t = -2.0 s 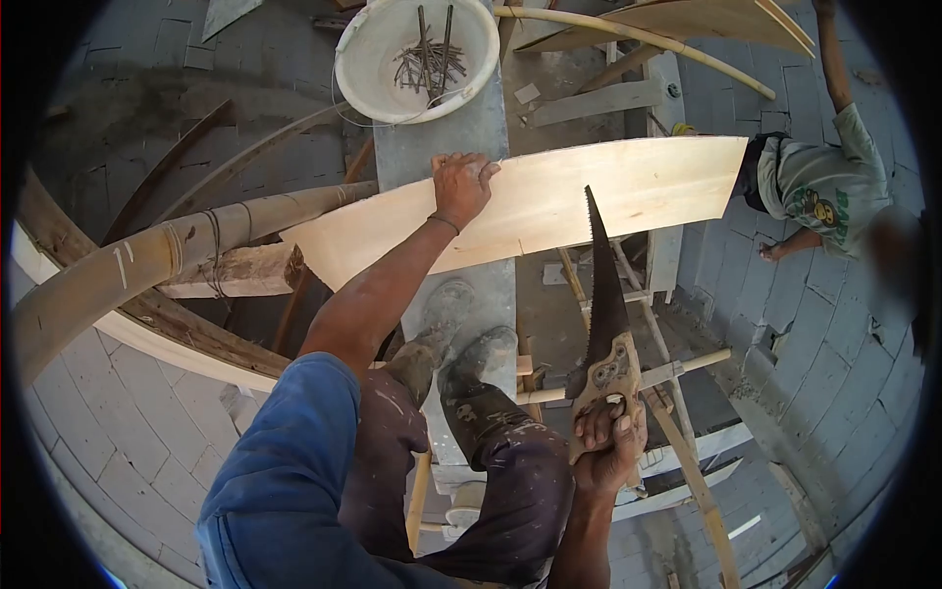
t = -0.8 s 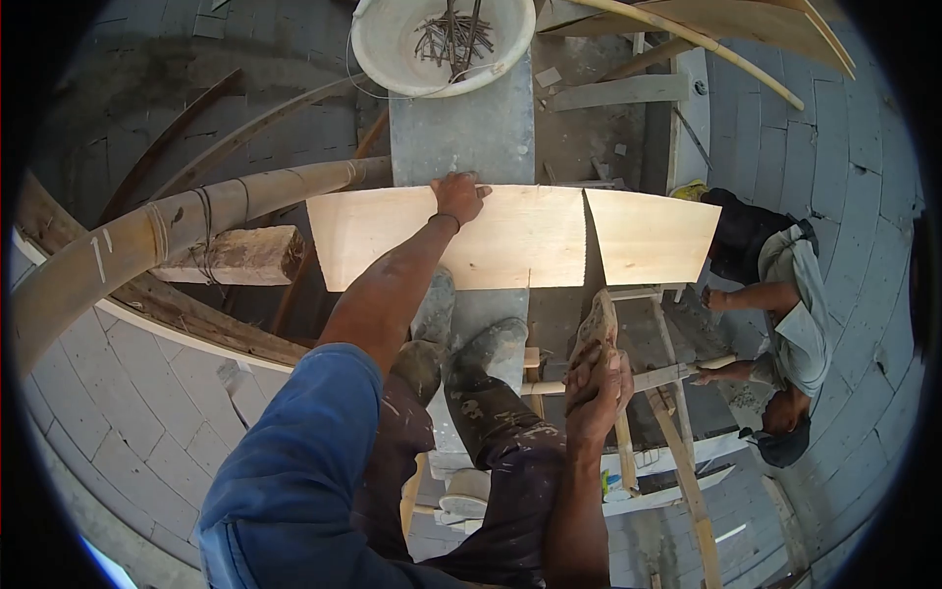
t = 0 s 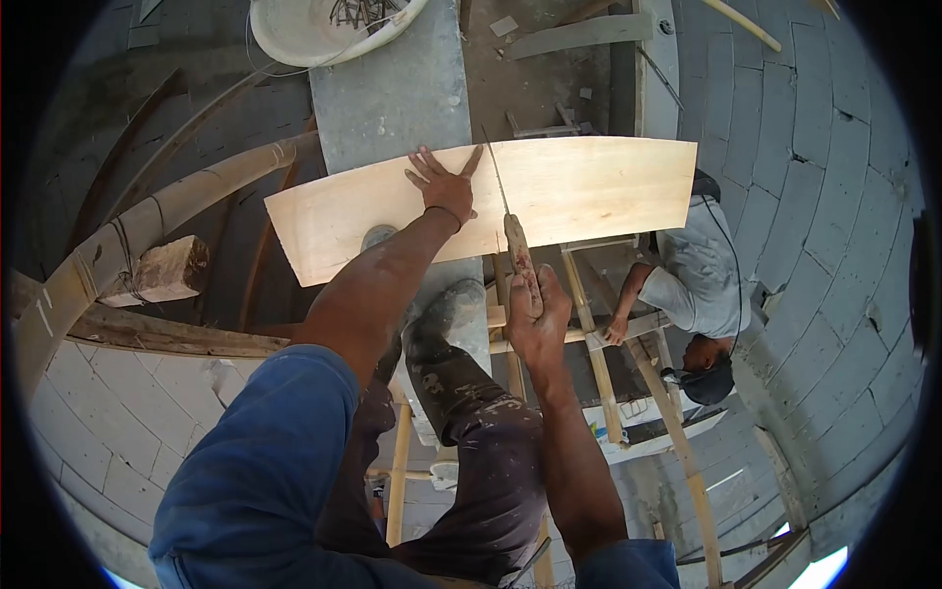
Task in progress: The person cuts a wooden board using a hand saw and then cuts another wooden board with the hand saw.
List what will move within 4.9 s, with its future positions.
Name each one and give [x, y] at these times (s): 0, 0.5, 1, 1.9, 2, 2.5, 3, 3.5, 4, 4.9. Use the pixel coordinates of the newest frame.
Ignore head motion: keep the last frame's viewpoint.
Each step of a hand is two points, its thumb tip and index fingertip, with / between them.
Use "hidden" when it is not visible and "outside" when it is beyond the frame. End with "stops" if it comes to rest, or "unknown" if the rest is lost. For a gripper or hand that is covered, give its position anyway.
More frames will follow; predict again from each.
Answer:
hand saw with wooden handle: [511, 224] [502, 179] [494, 163] [509, 207] [495, 175] [500, 181] [509, 196] [529, 237] [534, 291] [524, 261]
long plywood board: [508, 194] [517, 188] [527, 182] [523, 186] [522, 186] [524, 188] [524, 191] [518, 196] stops
left hand: [469, 208]/[477, 142] [450, 175]/[469, 142] [446, 173]/[469, 141] unknown
right hand: [519, 274]/[523, 281] [511, 213]/[514, 225] [506, 194]/[509, 209] [521, 244]/[522, 254] [501, 200]/[506, 212] [509, 211]/[515, 223] [516, 232]/[520, 238] [534, 274]/[535, 283] [535, 337]/[537, 342] [520, 299]/[523, 306]

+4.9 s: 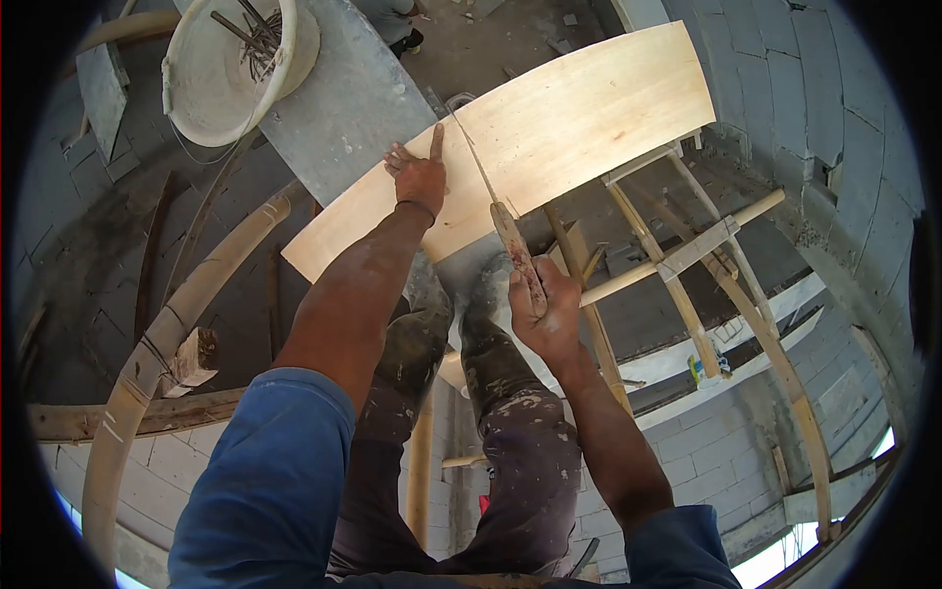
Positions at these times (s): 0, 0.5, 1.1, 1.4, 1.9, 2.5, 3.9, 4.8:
hand saw with wooden handle: [506, 228] [485, 182] [476, 160] [516, 236] [531, 232] [501, 192] [511, 190] [511, 196]
long plywood board: [503, 156] [505, 151] [503, 148] [506, 157] [510, 158] [526, 150] [513, 158] [513, 160]
left hand: [443, 184]/[435, 120] [443, 183]/[438, 121] [444, 182]/[436, 118] [444, 186]/[438, 122] [444, 188]/[440, 122] [492, 97]/[480, 92] [487, 93]/[473, 97] [488, 93]/[472, 97]
right hand: [515, 272]/[524, 279] [495, 217]/[508, 218] [484, 193]/[499, 193] [526, 282]/[534, 281] [535, 281]/[542, 275] [500, 228]/[513, 223] [521, 242]/[530, 244] [517, 244]/[529, 245]

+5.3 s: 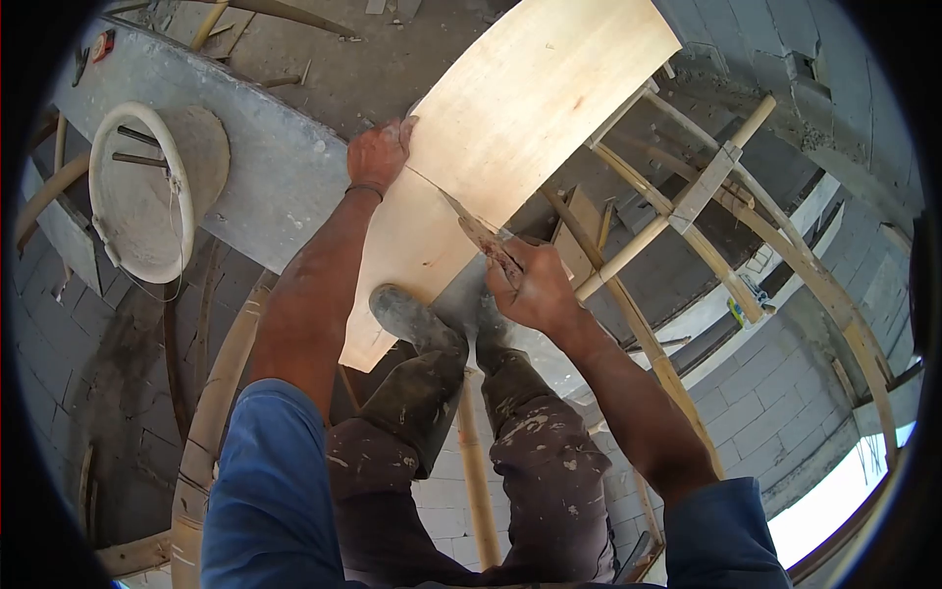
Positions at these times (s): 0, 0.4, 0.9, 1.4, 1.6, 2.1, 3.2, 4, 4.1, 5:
hand saw with wooden handle: [473, 228] [491, 251] [491, 248] [487, 239] [498, 252] [492, 243] [650, 401] hidden hidden [287, 196]
long plywood board: [471, 169] [468, 171] [468, 171] [471, 167] [469, 164] [467, 167] [448, 91] [216, 588] outside [243, 451]
left hand: [413, 119]/[399, 129] [411, 115]/[397, 125] [410, 116]/[399, 124] [412, 117]/[397, 126] [411, 116]/[396, 125] [413, 122]/[401, 132] [418, 109]/[400, 120] outside outside outside
right hand: [505, 275]/[514, 269] [520, 303]/[531, 302] [525, 300]/[532, 299] [514, 284]/[523, 284] [527, 310]/[534, 308] [513, 288]/[524, 289] [654, 428]/[657, 434] [593, 385]/[598, 345] [588, 311]/[598, 265] [341, 210]/[389, 165]

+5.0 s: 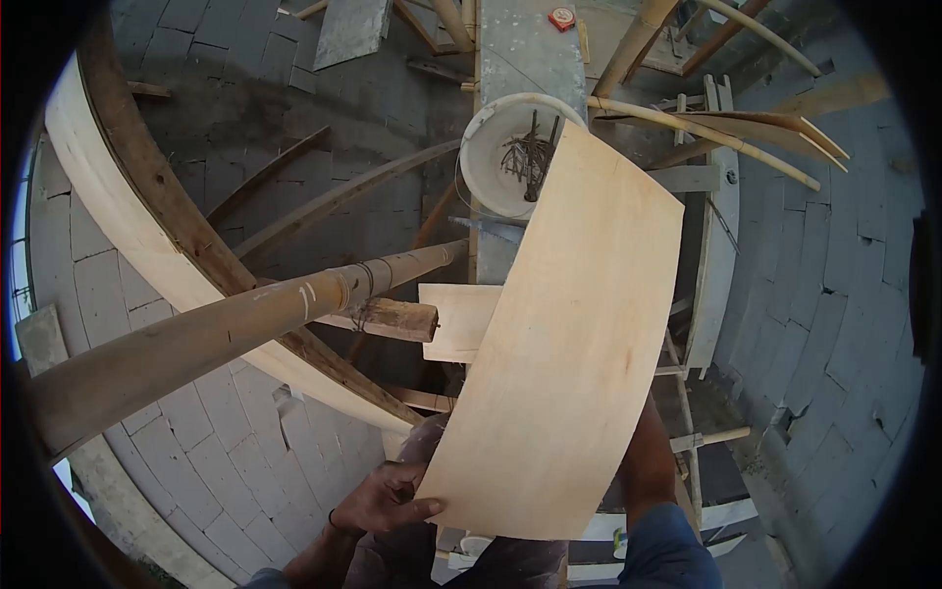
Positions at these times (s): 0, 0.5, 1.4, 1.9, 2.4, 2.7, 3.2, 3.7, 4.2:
long plywood board: [567, 339] [793, 517] hidden hidden hidden hidden hidden hidden hidden
short plywood piece: [462, 321] [462, 321] [462, 321] [462, 321] [462, 321] [462, 321] [462, 321] [505, 324] [512, 337]
right hand: [639, 319]/[629, 313] outside/[730, 562] unknown

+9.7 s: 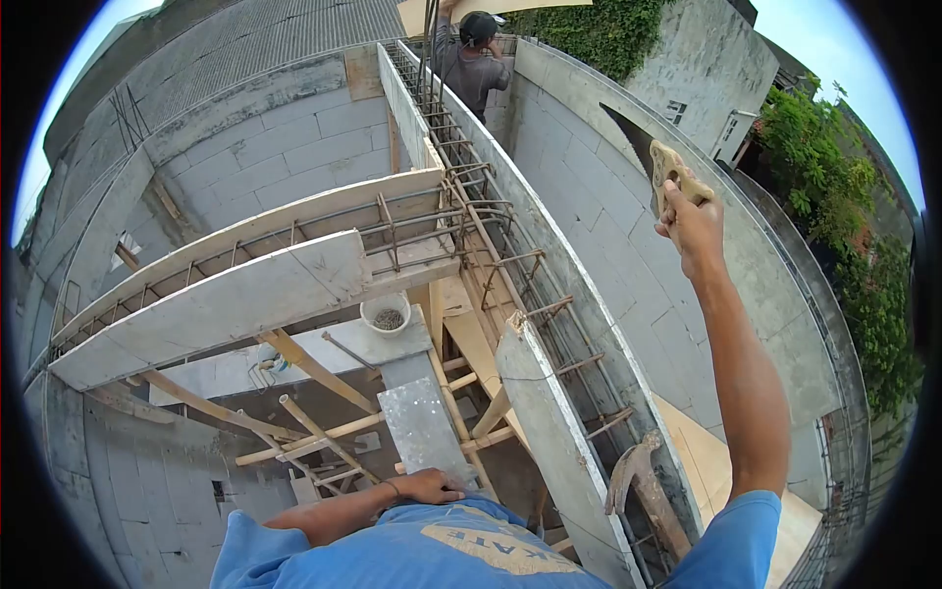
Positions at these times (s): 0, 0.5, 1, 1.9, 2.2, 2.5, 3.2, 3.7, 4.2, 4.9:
hand saw with wooden handle: [658, 159] [562, 130] [536, 133] [538, 125] [522, 119] stops
left hand: [459, 493]/[463, 489] [447, 507]/[449, 501] [430, 485]/[421, 481] [431, 483]/[434, 487] [435, 485]/[439, 492] [429, 485]/[430, 494] [437, 486]/[443, 490] [436, 485]/[439, 490] [427, 481]/[431, 481] [425, 485]/[425, 487]
right hand: [668, 181]/[669, 180] [556, 141]/[565, 142] [523, 140]/[533, 143] [525, 135]/[534, 141] [518, 136]/[525, 138] stops

